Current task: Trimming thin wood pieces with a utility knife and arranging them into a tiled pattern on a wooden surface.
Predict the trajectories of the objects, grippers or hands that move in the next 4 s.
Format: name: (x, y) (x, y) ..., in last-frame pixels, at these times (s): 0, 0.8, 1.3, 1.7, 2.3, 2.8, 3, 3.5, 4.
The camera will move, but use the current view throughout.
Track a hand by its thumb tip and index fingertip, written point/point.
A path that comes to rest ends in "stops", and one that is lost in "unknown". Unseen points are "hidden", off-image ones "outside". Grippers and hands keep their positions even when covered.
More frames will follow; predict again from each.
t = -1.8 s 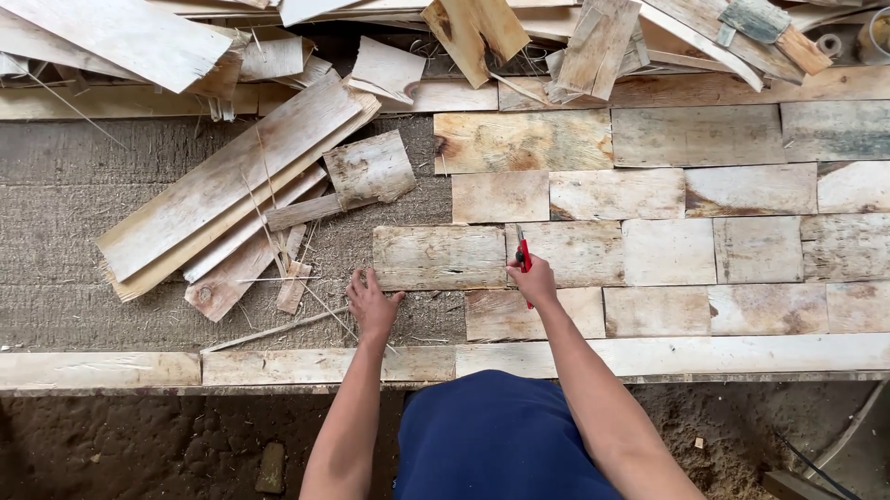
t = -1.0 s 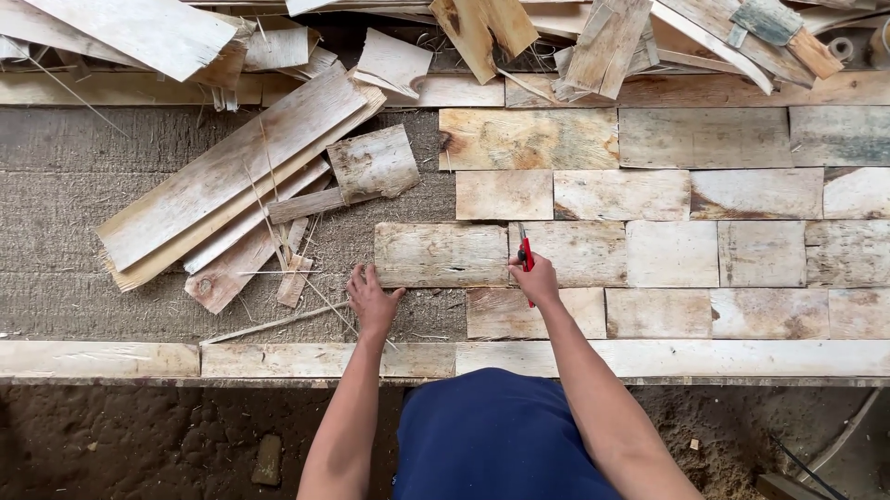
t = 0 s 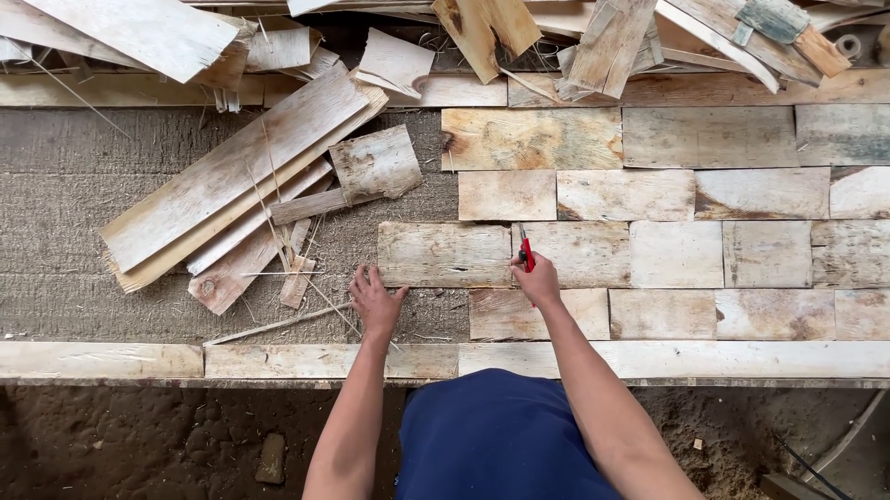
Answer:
red utility knife: (527, 256) (531, 254) (530, 254) (534, 254) (522, 257) (480, 268) (446, 255) (371, 221) (381, 201)
small brown rectangular wood scrap: (296, 282) (296, 282) (296, 282) (296, 282) (296, 282) (296, 282) (300, 262) (293, 277) (293, 277)
left hand: (407, 290)/(378, 270) (404, 288)/(378, 266) (405, 289)/(378, 268) (388, 294)/(374, 279) (353, 310)/(350, 303) (337, 297)/(338, 293) (311, 286)/(311, 280) (295, 258)/(289, 242) (308, 213)/(312, 193)
right hand: (509, 268)/(510, 261) (512, 266)/(512, 258) (512, 265)/(511, 257) (516, 265)/(517, 258) (503, 265)/(506, 264) (461, 277)/(466, 279) (426, 262)/(429, 269) (351, 210)/(357, 212) (363, 187)/(369, 201)

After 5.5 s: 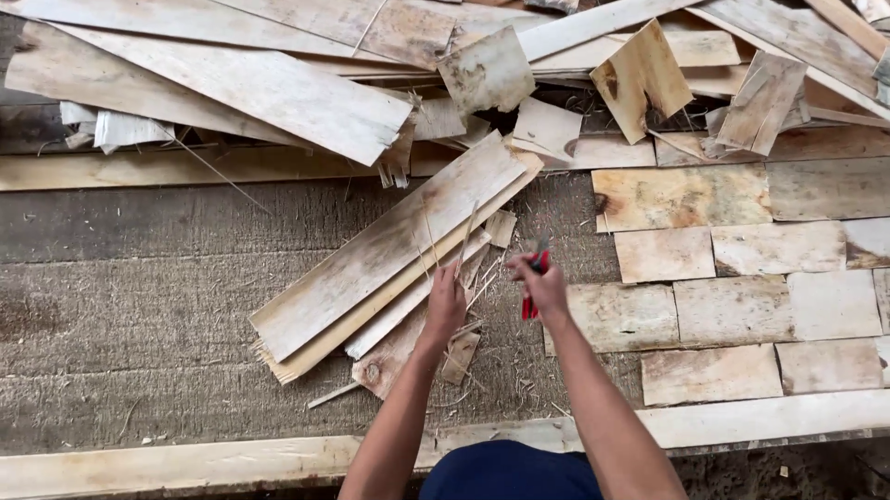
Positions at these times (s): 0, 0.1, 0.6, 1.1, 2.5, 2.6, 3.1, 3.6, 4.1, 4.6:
red utility knife: (535, 274) (521, 295) (614, 345) (698, 420) (741, 403) (743, 400) (750, 386) (739, 373) stops
narrow flat wood strip: (466, 243) (471, 258) (596, 339) (682, 415) (727, 397) (729, 394) (735, 380) (726, 368) stops
left hand: (458, 288)/(462, 263) (465, 295)/(470, 270) (525, 382)/(533, 369) (557, 415)/(562, 409) (604, 403)/(601, 405) (602, 392)/(602, 393) (601, 365)/(605, 369) (605, 368)/(609, 372) (625, 382)/(630, 373) (623, 379)/(624, 382)
right hand: (513, 263)/(517, 262) (489, 292)/(494, 285) (588, 342)/(592, 334) (672, 414)/(675, 404) (718, 400)/(716, 391) (719, 398)/(718, 388) (728, 384)/(726, 375) (718, 371)/(716, 363) stops

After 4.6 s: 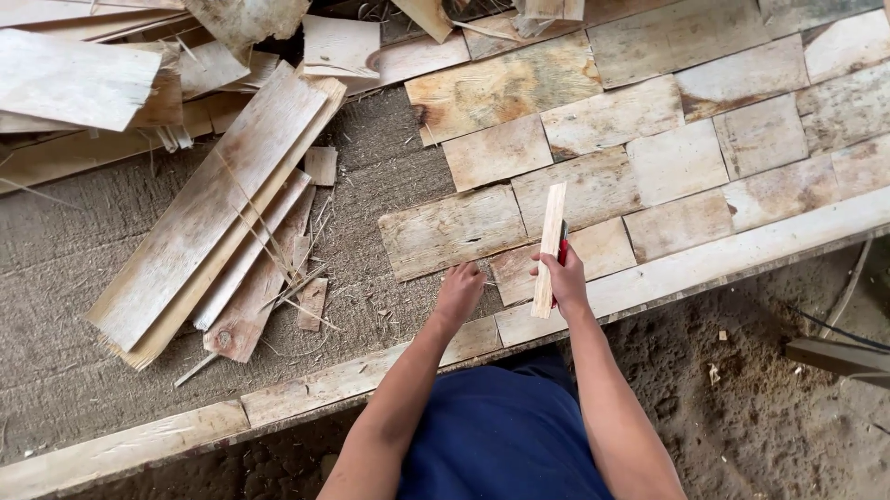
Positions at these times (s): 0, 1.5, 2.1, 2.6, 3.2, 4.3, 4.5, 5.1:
red utility knife: (563, 250) (373, 211) (308, 217) (340, 231) (349, 230) (332, 192) (313, 187) (303, 180)
narrow flat wood strip: (549, 250) (354, 210) (293, 200) (313, 226) (321, 223) (321, 249) stops
stack of long veneer sheets: (216, 211) (216, 211) (215, 215) (219, 209) (186, 190) (181, 184) (179, 184) (168, 179)
white veneer plank: (253, 250) (253, 250) (189, 309) (167, 299) (141, 287) (136, 295) stops
reddish veneer plank with knot: (259, 290) (259, 290) (190, 323) (147, 329) (91, 335) (145, 330) stops
small pale square wood scrap: (320, 165) (320, 165) (320, 165) (320, 165) (320, 165) (320, 165) (320, 165) (294, 186)
long thin wood stick: (199, 368) (199, 368) (155, 358) hidden hidden (142, 414) stops
left hand: (480, 285)/(482, 288) (270, 306)/(288, 272) (222, 292)/(235, 261) (204, 267)/(214, 254) (115, 323)/(106, 294) (242, 191)/(244, 182) (239, 190)/(236, 180) (235, 190)/(232, 179)
right hand: (541, 255)/(545, 247) (358, 220)/(370, 205) (300, 228)/(308, 204) (319, 237)/(330, 228) (322, 232)/(341, 219) (313, 198)/(322, 197) (316, 194)/(312, 185) (298, 186)/(308, 173)

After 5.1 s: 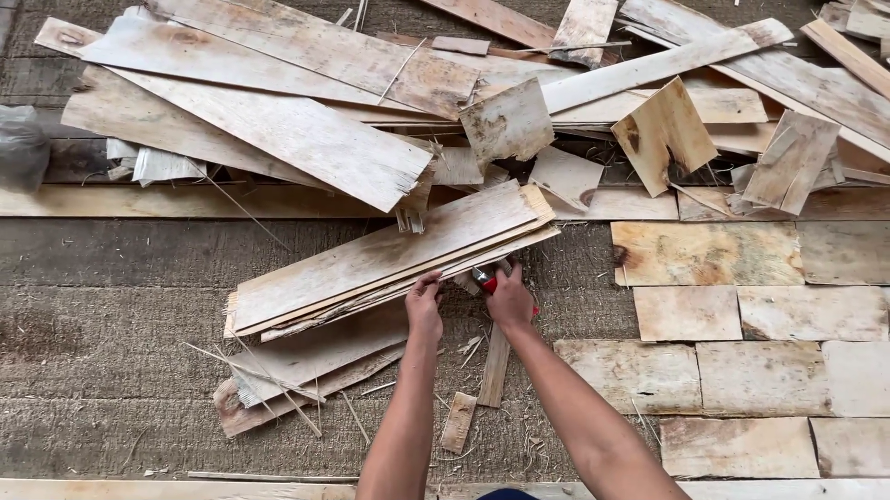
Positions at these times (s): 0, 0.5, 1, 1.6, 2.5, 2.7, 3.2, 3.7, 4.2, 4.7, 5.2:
red utility knife: (488, 283) (513, 283) (516, 298) (532, 335) (528, 337) (511, 321) (504, 331) (505, 308) (500, 317) (494, 328) (496, 343)
small pale square wood scrap: (470, 282) (483, 298) (489, 310) (487, 346) (470, 351) (462, 353) (474, 336) (473, 172) stops
left hand: (437, 282)/(441, 273) (440, 283)/(443, 276) (440, 294)/(443, 283) (472, 357)/(466, 352) (463, 355)/(454, 340) (453, 357)/(444, 341) (457, 348)/(450, 340) (481, 359)/(476, 349) (470, 352)/(470, 346) (455, 349)/(451, 341) (470, 343)/(465, 335)
right hand: (483, 288)/(494, 277) (496, 284)/(494, 281) (489, 313)/(500, 302) (500, 353)/(515, 343) (503, 340)/(509, 336) (490, 335)/(497, 323) (480, 338)/(492, 345) (489, 326)/(498, 316) (488, 330)/(490, 325) (484, 347)/(486, 339) (474, 342)/(475, 331)

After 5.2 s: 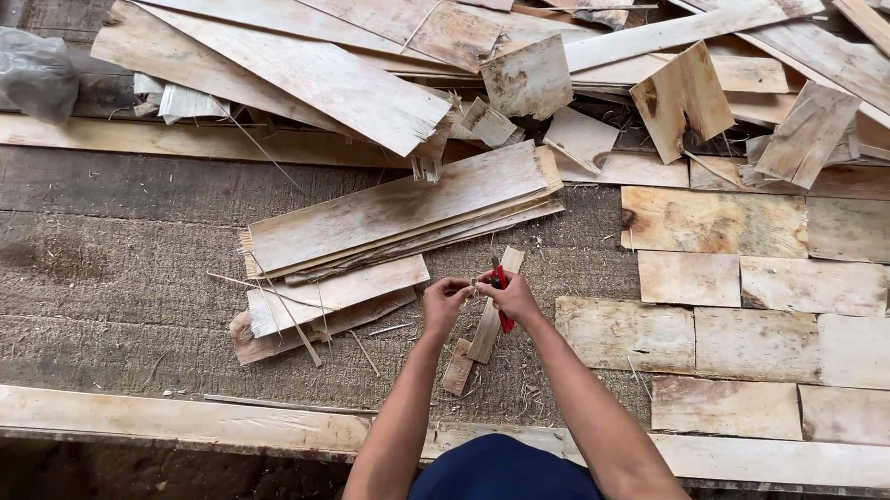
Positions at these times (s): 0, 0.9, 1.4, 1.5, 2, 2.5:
red utility knife: (501, 292) (510, 239) (517, 296) (504, 309) (507, 315) (492, 322)
small brown rectangular wood scrap: (458, 367) (458, 367) (469, 378) (470, 378) (453, 345) (463, 339)
left hand: (476, 291)/(471, 283) (478, 306)/(473, 306) (478, 374)/(466, 345) (475, 374)/(464, 345) (456, 349)/(457, 341) (460, 326)/(458, 315)
right hand: (479, 289)/(481, 280) (517, 214)/(512, 222) (493, 304)/(503, 307) (475, 323)/(498, 323) (486, 328)/(493, 327) (461, 330)/(469, 321)

